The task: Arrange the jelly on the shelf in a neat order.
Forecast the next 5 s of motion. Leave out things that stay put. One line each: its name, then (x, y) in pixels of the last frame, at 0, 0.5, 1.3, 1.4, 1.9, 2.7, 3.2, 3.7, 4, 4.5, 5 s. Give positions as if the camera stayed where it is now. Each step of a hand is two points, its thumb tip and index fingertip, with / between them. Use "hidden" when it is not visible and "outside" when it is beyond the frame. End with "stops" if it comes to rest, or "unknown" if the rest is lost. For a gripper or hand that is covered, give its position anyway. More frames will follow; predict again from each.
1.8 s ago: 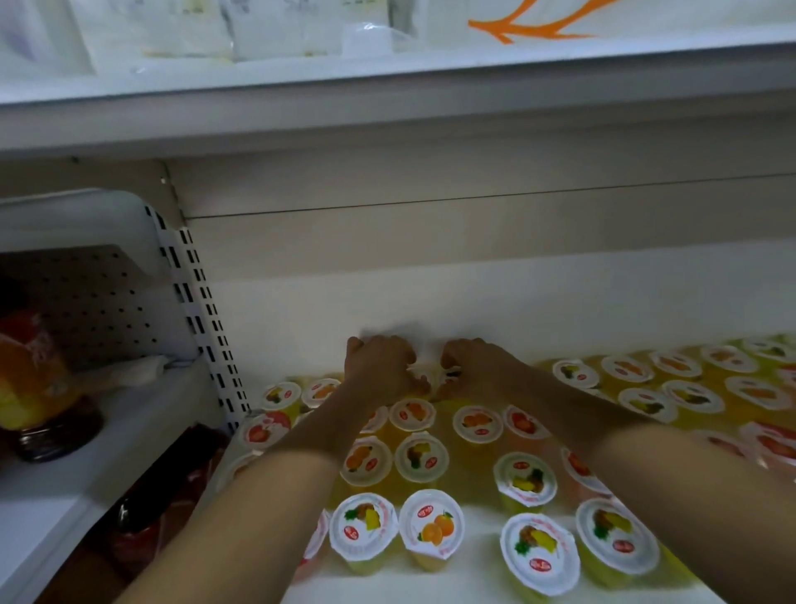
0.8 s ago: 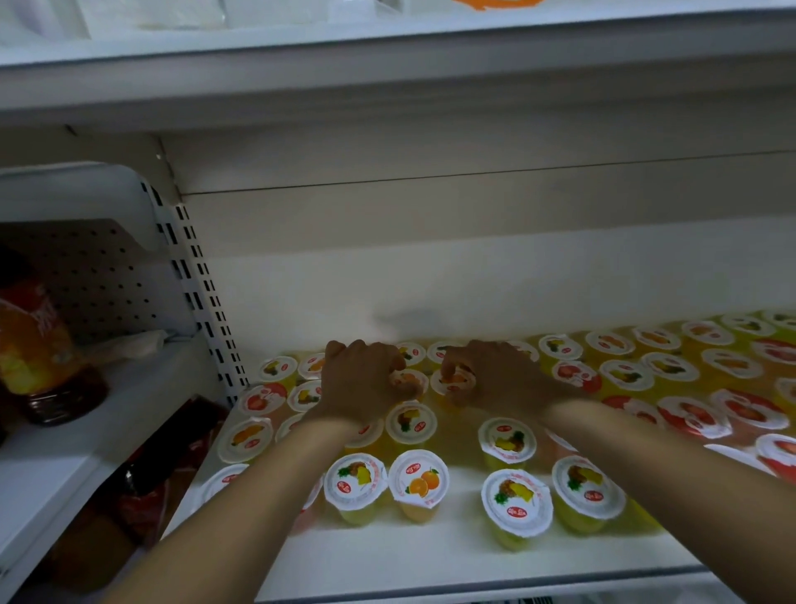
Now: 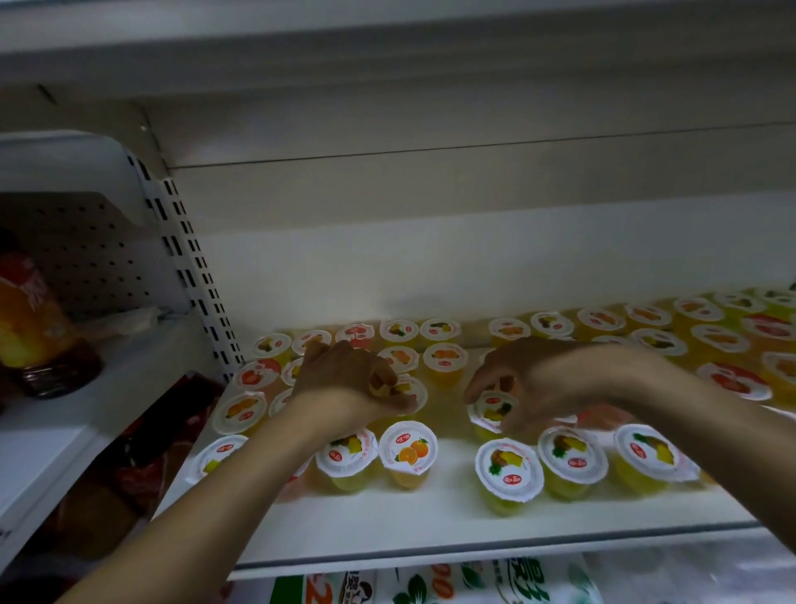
pineapple jelly cup: (494, 412) (456, 395) stops
pineapple jelly cup: (509, 477) (509, 477) (490, 462) (479, 455) (472, 447) stops
orange jelly cup: (509, 331) (509, 331) (509, 331) (509, 331) (509, 331) (493, 327) (469, 326) (479, 326) stops
strawberry jelly cup: (555, 407) (555, 407) (555, 407) (555, 407) (555, 407) (555, 407) (555, 407) (555, 407) (555, 407) (554, 400) (512, 388)
left hand: (420, 391)/(396, 378) (420, 395)/(397, 378) (420, 499)/(416, 447) (422, 494)/(415, 445) (466, 434)/(436, 393) (457, 334)/(437, 306) (459, 317)/(437, 302) (458, 351)/(448, 335) (458, 349)/(450, 334) (481, 384)/(466, 365) (474, 391)/(462, 374)
right hand: (493, 429)/(456, 401) (444, 410)/(446, 376) (479, 478)/(462, 419) (466, 466)/(461, 414) (462, 429)/(468, 383) (486, 338)/(481, 315) (469, 324)/(479, 313) (504, 360)/(479, 343) (491, 365)/(481, 335) (571, 421)/(527, 386) (516, 403)/(496, 381)

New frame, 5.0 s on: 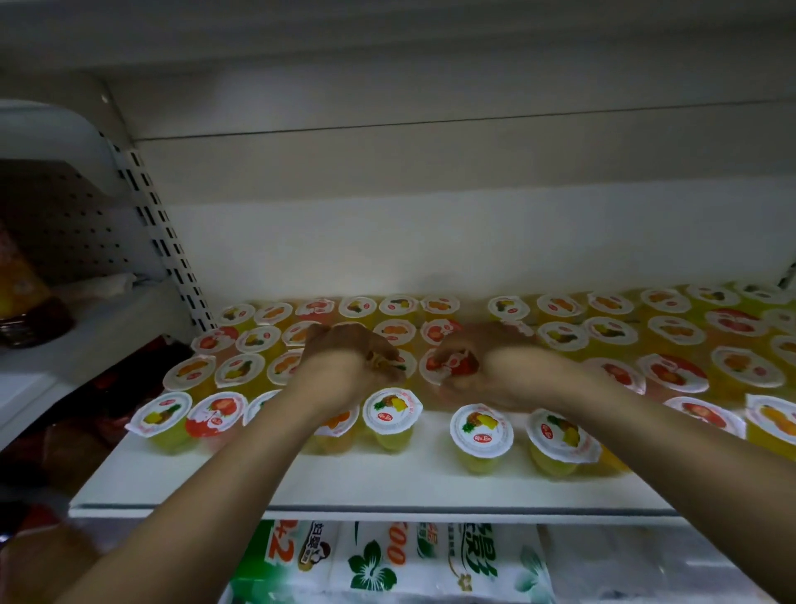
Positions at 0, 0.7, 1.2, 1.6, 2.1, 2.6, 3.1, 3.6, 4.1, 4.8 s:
pineapple jelly cup: (481, 437) (472, 436) (444, 425) stops
pineapple jelly cup: (507, 309) (507, 309) (507, 309) (507, 309) (497, 304) (469, 304) (481, 303) stops
strawberry jelly cup: (509, 339) (509, 339) (509, 339) (509, 339) (509, 339) (509, 339) (509, 335) (485, 329) stops
strawberry jelly cup: (548, 378) (548, 378) (548, 378) (548, 378) (548, 378) (548, 378) (548, 378) (548, 378) (549, 370) (497, 366)
left hand: (406, 367)/(400, 351) (392, 465)/(394, 412) (388, 453)/(393, 410) (439, 342)/(439, 323) (450, 305)/(433, 294) (447, 301)/(431, 293) (451, 316)/(439, 305) (451, 328)/(438, 322) (464, 364)/(455, 344) (462, 372)/(454, 355)
right hand: (438, 380)/(427, 359) (457, 458)/(445, 399) (442, 467)/(449, 421) (484, 327)/(493, 312) (483, 312)/(493, 289) (455, 308)/(477, 303) (497, 355)/(490, 321) (472, 342)/(477, 323) (544, 396)/(519, 356) (477, 379)/(473, 350)

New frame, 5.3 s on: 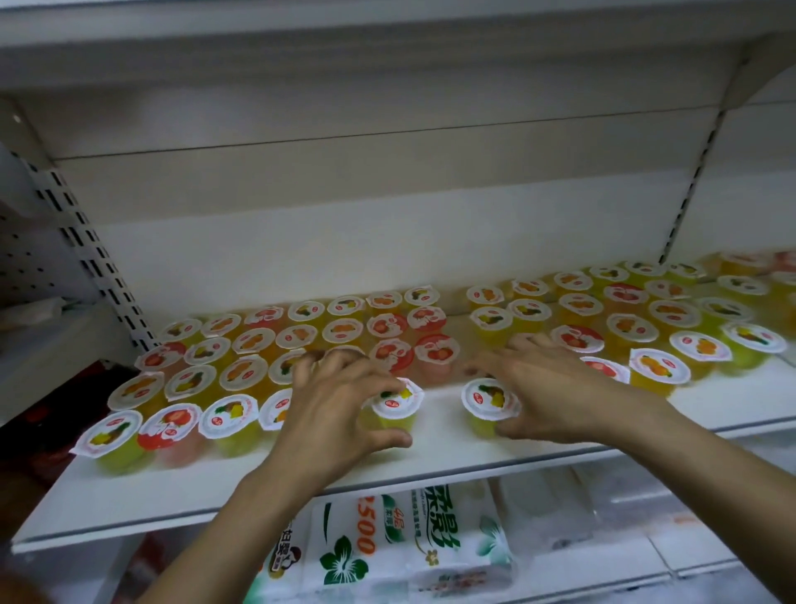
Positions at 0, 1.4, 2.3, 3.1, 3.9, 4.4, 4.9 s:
pineapple jelly cup: (490, 405) (449, 400) stops
orange jelly cup: (485, 296) (479, 295) (456, 294) stops
pineapple jelly cup: (491, 321) (491, 321) (488, 319) (463, 317) stops
strawberry jelly cup: (529, 354) (529, 354) (529, 354) (529, 354) (479, 337) (479, 346) (479, 346)
orange jelly cup: (543, 398) (543, 398) (543, 398) (543, 398) (543, 398) (543, 398) (513, 394)
left hand: (420, 445)/(407, 391) (446, 306)/(433, 295) (429, 315)/(433, 307) (445, 327)/(448, 310) (457, 350)/(447, 330) (483, 366)/(470, 351) (452, 431)/(459, 397)
right hand: (484, 421)/(451, 361) (470, 308)/(473, 284) (483, 332)/(466, 301) (493, 333)/(483, 309) (465, 352)/(470, 330) (496, 386)/(480, 340) (517, 417)/(507, 375)

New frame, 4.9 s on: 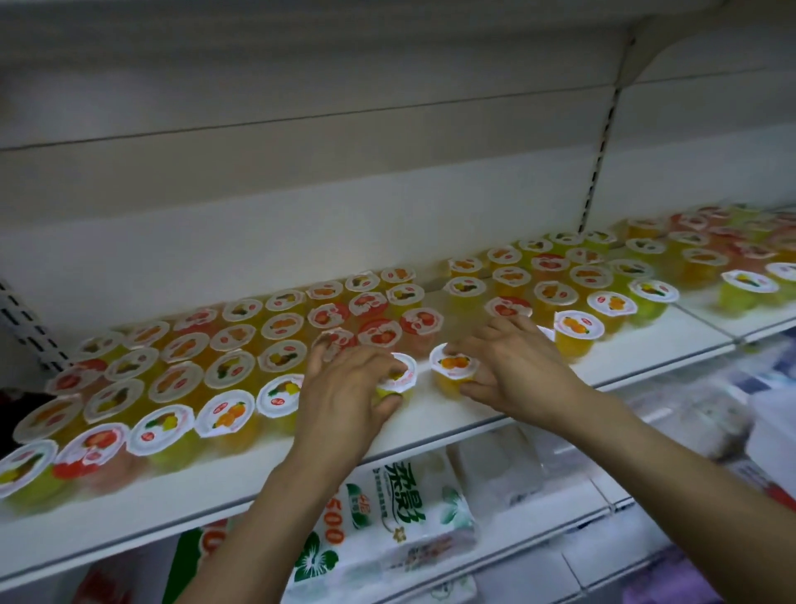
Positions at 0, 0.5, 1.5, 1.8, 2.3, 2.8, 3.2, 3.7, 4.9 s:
orange jelly cup: (454, 367) (437, 370) stops
orange jelly cup: (465, 268) (465, 268) (455, 265) (439, 267) (429, 269) stops
pineapple jelly cup: (465, 290) (465, 290) (465, 290) (465, 290) (465, 290) (459, 289) (444, 289) stops
strawberry jelly cup: (509, 310) (509, 310) (509, 310) (509, 310) (509, 310) (509, 310) (509, 310) (507, 311) (459, 312)
left hand: (399, 410)/(402, 376) (435, 394)/(407, 374) (425, 278)/(407, 269) (421, 281)/(404, 271) (421, 279)/(405, 270) (415, 290)/(410, 288) (416, 288)/(411, 287) (430, 308)/(419, 302) (460, 313)/(443, 310)
right hand: (458, 388)/(447, 349) (443, 389)/(442, 372) (451, 273)/(451, 263) (436, 275)/(436, 266) (424, 275)/(431, 272) (457, 300)/(445, 279) (440, 294)/(437, 281) (507, 314)/(482, 289) (500, 333)/(473, 299)

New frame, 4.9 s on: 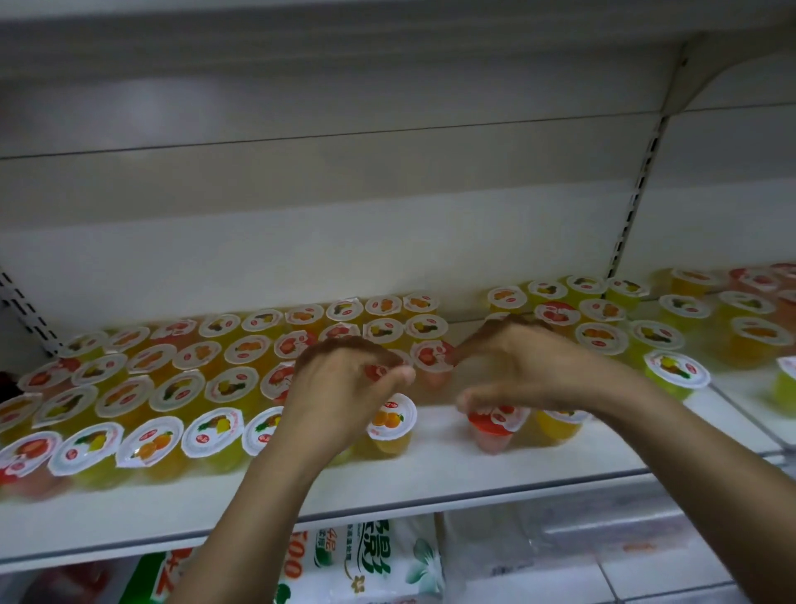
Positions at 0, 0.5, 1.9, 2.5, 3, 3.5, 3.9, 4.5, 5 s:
strawberry jelly cup: (496, 423) (453, 410) stops
orange jelly cup: (506, 300) (506, 300) (459, 304) (456, 298) stops
orange jelly cup: (509, 325) (509, 325) (509, 325) (504, 323) (469, 322) stops
orange jelly cup: (548, 358) (548, 358) (548, 358) (548, 358) (548, 358) (550, 353) (487, 351) stops
orange jelly cup: (560, 421) (560, 421) (560, 421) (560, 421) (560, 421) (560, 421) (560, 421) (560, 421) (498, 398)
left hand: (414, 369)/(403, 360) (423, 443)/(411, 390) (446, 316)/(434, 301) (433, 326)/(431, 316) (432, 313)/(435, 311) (457, 353)/(446, 347) (457, 353)/(455, 348) (486, 391)/(468, 379) (464, 416)/(462, 384)
right hand: (450, 403)/(437, 352) (436, 424)/(431, 372) (452, 304)/(457, 297) (498, 346)/(483, 313) (459, 338)/(458, 307) (552, 377)/(516, 335) (480, 371)/(472, 339) (545, 441)/(509, 372) (483, 414)/(480, 367)

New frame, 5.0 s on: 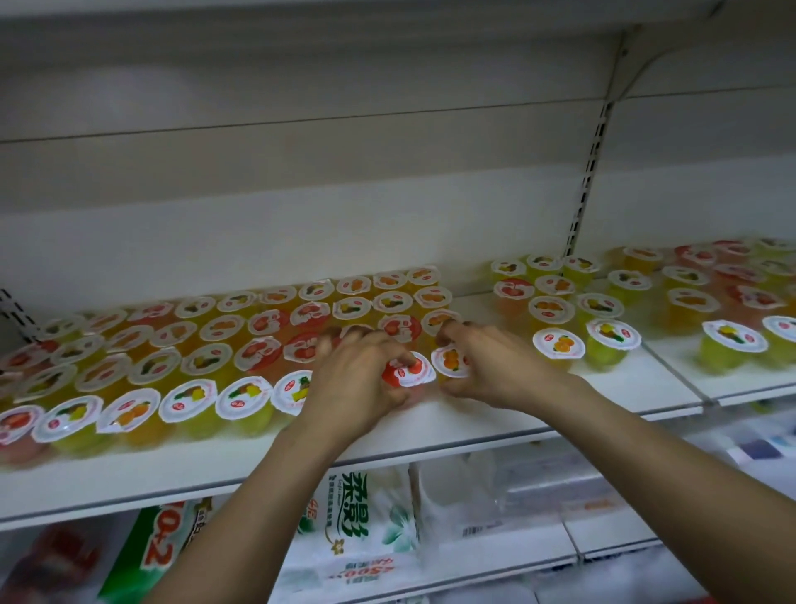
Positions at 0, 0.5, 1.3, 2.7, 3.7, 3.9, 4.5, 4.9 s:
pineapple jelly cup: (507, 269) (507, 269) (477, 270) (464, 271) stops
strawberry jelly cup: (512, 291) (512, 291) (512, 291) (473, 290) stops
orange jelly cup: (551, 311) (551, 311) (551, 311) hidden (541, 309) (506, 314) (489, 320) (489, 320)
orange jelly cup: (557, 347) (557, 347) (557, 347) (557, 347) (557, 347) (557, 347) (557, 347) (535, 360)
left hand: (418, 381)/(418, 354) (444, 352)/(425, 345) (457, 288)/(435, 271) (445, 291)/(435, 283) (455, 316)/(441, 311) (459, 319)/(443, 313) (468, 319)/(448, 312) (470, 385)/(463, 346)
right hand: (437, 380)/(436, 338) (466, 339)/(460, 307) (468, 280)/(465, 262) (459, 299)/(469, 287) (528, 315)/(530, 290) (496, 325)/(497, 297) (500, 314)/(498, 296) (531, 372)/(510, 334)

